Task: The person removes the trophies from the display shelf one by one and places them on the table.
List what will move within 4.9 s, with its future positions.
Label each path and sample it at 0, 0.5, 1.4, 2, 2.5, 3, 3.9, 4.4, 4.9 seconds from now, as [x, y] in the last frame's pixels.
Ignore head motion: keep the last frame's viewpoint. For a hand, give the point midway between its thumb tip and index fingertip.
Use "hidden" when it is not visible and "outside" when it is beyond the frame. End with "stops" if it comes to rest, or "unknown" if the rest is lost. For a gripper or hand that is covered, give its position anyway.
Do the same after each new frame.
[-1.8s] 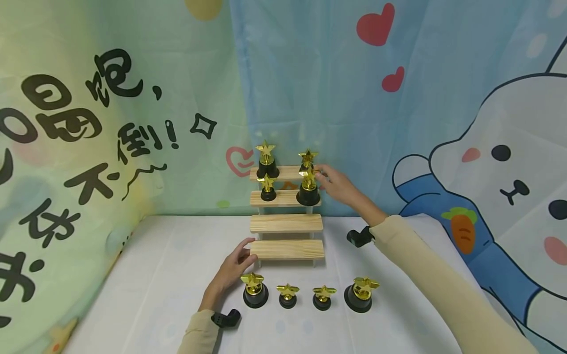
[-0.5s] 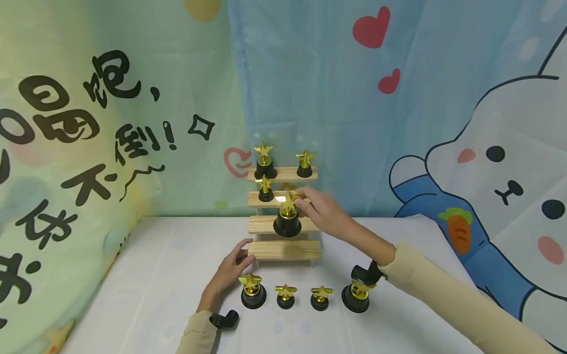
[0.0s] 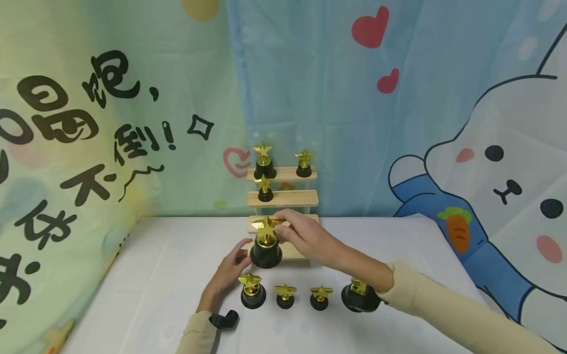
large gold star trophy: [266, 245] [254, 265] [250, 306] [252, 328] stops
right hand: [285, 223] [272, 244] [266, 285] [265, 305] [265, 306] [266, 306] [267, 313] [272, 291] [272, 243]

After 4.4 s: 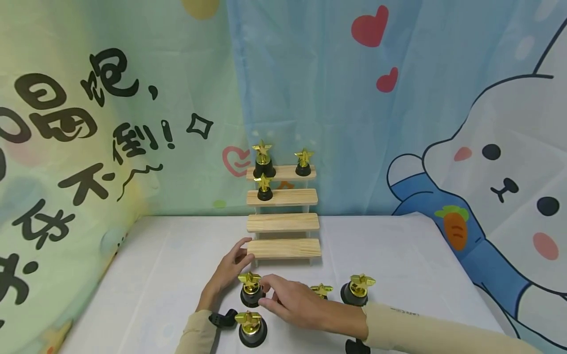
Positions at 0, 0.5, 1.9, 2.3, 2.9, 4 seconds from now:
small gold star trophy: [264, 188] [264, 188] [264, 188] [264, 188] [264, 195] [279, 266]
right hand: [272, 289] [272, 241] [281, 178] [281, 181] [281, 187] [296, 253]

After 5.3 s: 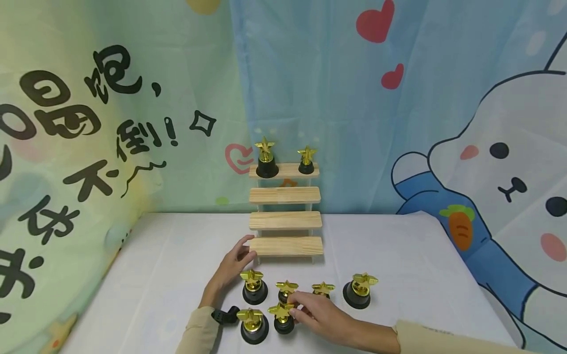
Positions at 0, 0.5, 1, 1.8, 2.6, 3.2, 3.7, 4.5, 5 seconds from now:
right hand: [299, 305] [300, 308] [300, 315] [302, 318] [309, 277] [322, 194] [327, 162] [324, 152] [323, 155]

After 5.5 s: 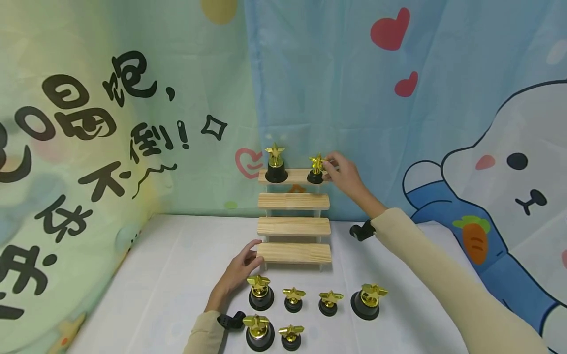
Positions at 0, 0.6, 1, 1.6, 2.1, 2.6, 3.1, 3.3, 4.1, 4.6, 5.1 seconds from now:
small gold star trophy: [315, 171] [319, 200] [320, 236] [324, 284] [325, 304] [331, 328] [331, 338] stops
right hand: [333, 163] [338, 192] [338, 226] [341, 269] [343, 291] [345, 312] [347, 324] [348, 326] [355, 325] [352, 277] [350, 219]

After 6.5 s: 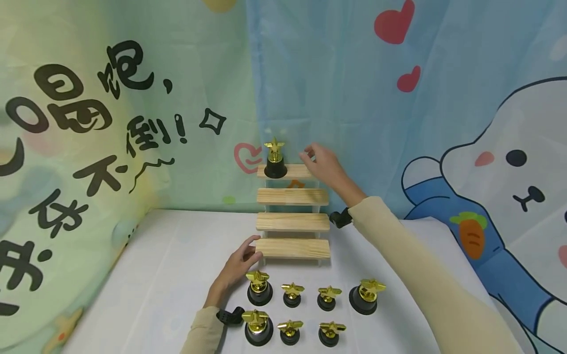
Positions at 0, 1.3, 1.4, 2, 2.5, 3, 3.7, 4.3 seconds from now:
large gold star trophy: [276, 160] [277, 162] [277, 162] [277, 164] [283, 184] [309, 232] [350, 295] [372, 316]
right hand: [312, 153] [290, 148] [290, 148] [292, 150] [301, 166] [331, 211] [371, 270] [393, 291]

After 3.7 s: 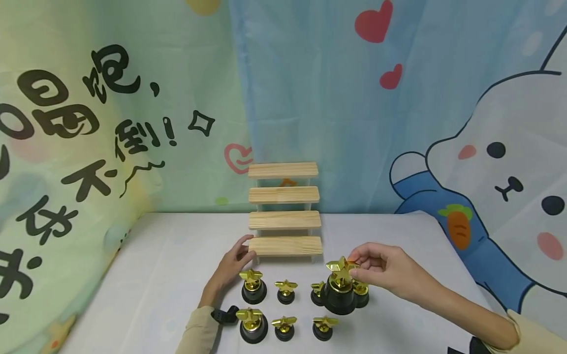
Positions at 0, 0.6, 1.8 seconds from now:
large gold star trophy: [340, 289] [363, 309] [363, 326]
right hand: [359, 263] [382, 283] [382, 306]

